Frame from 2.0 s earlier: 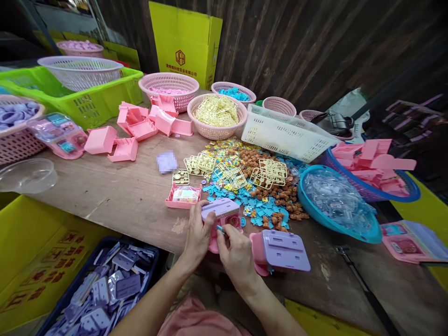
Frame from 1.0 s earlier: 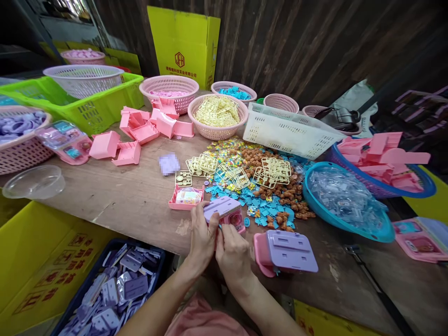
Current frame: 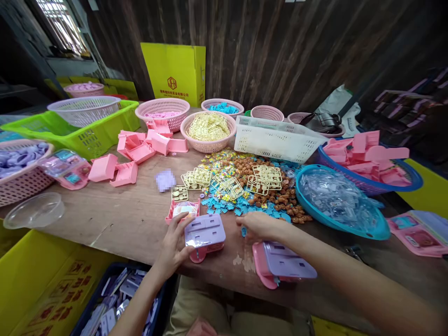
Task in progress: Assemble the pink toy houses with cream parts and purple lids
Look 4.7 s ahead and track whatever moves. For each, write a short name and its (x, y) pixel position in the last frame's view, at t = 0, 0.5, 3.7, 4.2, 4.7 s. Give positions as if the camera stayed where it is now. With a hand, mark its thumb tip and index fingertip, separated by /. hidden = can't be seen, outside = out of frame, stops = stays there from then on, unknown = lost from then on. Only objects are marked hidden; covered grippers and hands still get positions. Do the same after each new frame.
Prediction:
pink toy house with purple lid: (283, 263) (283, 263) (279, 249) stops
left hand: (195, 242)/(194, 219) (217, 193)/(225, 196) (273, 274)/(267, 238) (270, 260)/(268, 239) (275, 265)/(268, 239)
right hand: (250, 236)/(242, 231) (221, 209)/(219, 201) (269, 156)/(269, 162) (269, 161)/(271, 162) (268, 164)/(270, 164)

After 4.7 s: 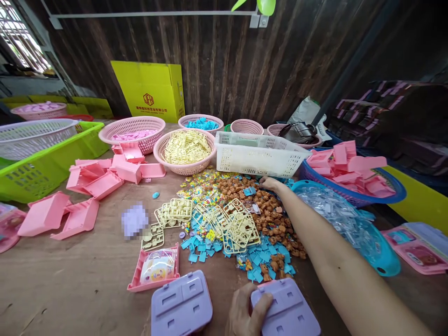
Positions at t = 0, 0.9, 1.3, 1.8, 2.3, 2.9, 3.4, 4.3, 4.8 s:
pink toy house with purple lid: (284, 311) (283, 316) (283, 317) (284, 312) (283, 313) (281, 315) (270, 308) (269, 303) (265, 300)
blue plastic toy door: hidden hidden hidden hidden hidden (275, 202) (310, 328) (274, 334) (267, 325)
left hand: (280, 334)/(267, 295) outside/(269, 296) outside/(270, 297) outside/(268, 295) outside/(269, 295) outside/(269, 294) (256, 304)/(244, 273) (250, 301)/(243, 273) (250, 304)/(243, 273)
right hand: (254, 182)/(256, 182) (257, 198)/(254, 198) (249, 193)/(245, 191) (255, 181)/(259, 179) (259, 185)/(262, 183) (277, 206)/(275, 207) (315, 328)/(295, 314) outside/(277, 305) (262, 327)/(270, 295)

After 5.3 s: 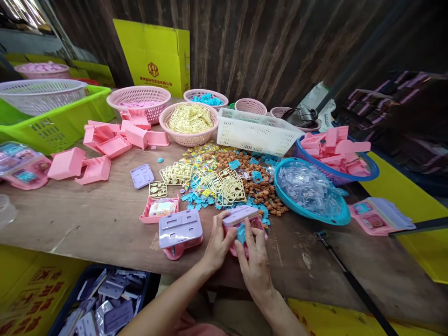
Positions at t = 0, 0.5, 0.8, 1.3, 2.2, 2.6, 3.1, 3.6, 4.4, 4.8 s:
pink toy house with purple lid: (243, 227) (246, 227) (248, 225) (247, 225) (248, 226) (246, 224) (253, 245) (245, 251) (238, 247) (238, 246)
blue plastic toy door: (242, 233) (242, 231) (244, 231) (243, 230) (243, 230) (241, 227) (248, 267) (244, 275) (240, 269) (240, 268)
right hand: (240, 240)/(245, 219) (240, 238)/(241, 236) (243, 237)/(241, 233) (238, 238)/(244, 237) (253, 226)/(260, 208) (245, 223)/(253, 208) (276, 252)/(269, 232) (262, 220)/(259, 221) (191, 189)/(191, 192) (191, 185)/(191, 188)

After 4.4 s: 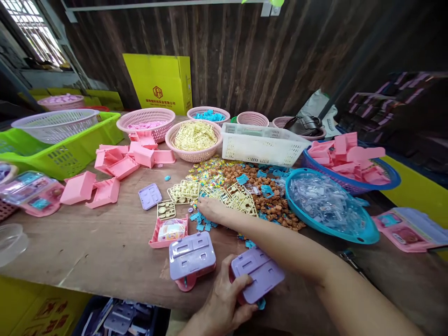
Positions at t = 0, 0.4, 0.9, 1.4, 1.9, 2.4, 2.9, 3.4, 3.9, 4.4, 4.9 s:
pink toy house with purple lid: (256, 275) (256, 275) (254, 263) (253, 260) (253, 257) (254, 256) (253, 254) (268, 263) (256, 271) stops
blue plastic toy door: (261, 303) (261, 302) (256, 285) (254, 276) (255, 273) (256, 272) (257, 267) (270, 286) stops
small round purple piece: hidden hidden (285, 263) (286, 264) (264, 281) (265, 279) hidden hidden hidden hidden hidden
left hand: (251, 305)/(253, 282) (251, 304)/(252, 281) (247, 277)/(245, 260) (244, 267)/(240, 252) (246, 263)/(242, 249) (248, 263)/(244, 248) (249, 259)/(246, 245) (260, 291)/(263, 268) (184, 272)/(176, 247) (192, 290)/(186, 251) (186, 267)/(182, 241)
right hand: (200, 209)/(199, 211) (199, 205)/(200, 208) (287, 260)/(289, 268) (288, 262)/(287, 267) (270, 282)/(267, 291) (269, 281)/(265, 290) (268, 279)/(261, 286) (278, 304)/(270, 301) (211, 216)/(208, 218) (187, 210)/(189, 211) (205, 213)/(207, 219)

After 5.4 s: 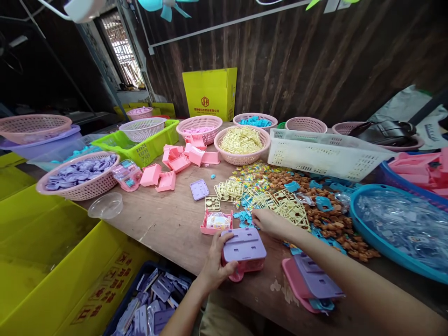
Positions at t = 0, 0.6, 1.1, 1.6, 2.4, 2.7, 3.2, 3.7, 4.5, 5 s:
pink toy house with purple lid: (312, 282) (312, 282) (312, 282) (312, 282) (314, 271) (309, 263) (304, 264) (303, 267) (305, 269) (308, 271)
blue plastic toy door: (322, 304) (322, 304) (322, 304) (322, 304) (318, 292) (308, 280) (301, 275) (297, 274) (296, 275) (300, 275)
left hand: (237, 262)/(233, 235) (237, 262)/(234, 235) (237, 262)/(234, 235) (262, 303)/(257, 279) (318, 287)/(293, 242) (297, 264)/(280, 235) (301, 273)/(275, 232) (300, 271)/(276, 233) (289, 259)/(277, 234) (312, 284)/(279, 233)
right hand: (255, 219)/(255, 224) (231, 209)/(234, 207) (234, 208)/(233, 207) (279, 223)/(275, 224) (335, 266)/(325, 251) (328, 262)/(320, 246) (330, 264)/(319, 244) (327, 272)/(321, 250) (326, 279)/(322, 258) (328, 284)/(326, 263)

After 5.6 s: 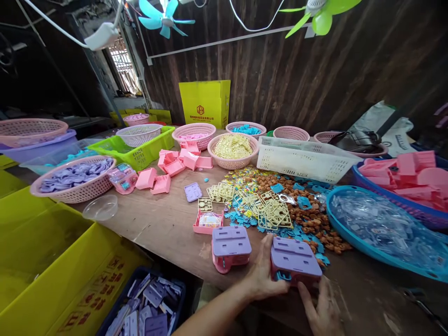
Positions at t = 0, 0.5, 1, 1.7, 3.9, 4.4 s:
left hand: (289, 288)/(273, 234) (286, 288)/(273, 235) (287, 288)/(274, 235) (287, 287)/(276, 237) (291, 288)/(276, 236) (302, 295)/(279, 239)
right hand: (300, 289)/(309, 269) (304, 286)/(306, 266) (304, 290)/(301, 274) (298, 288)/(305, 269) unknown

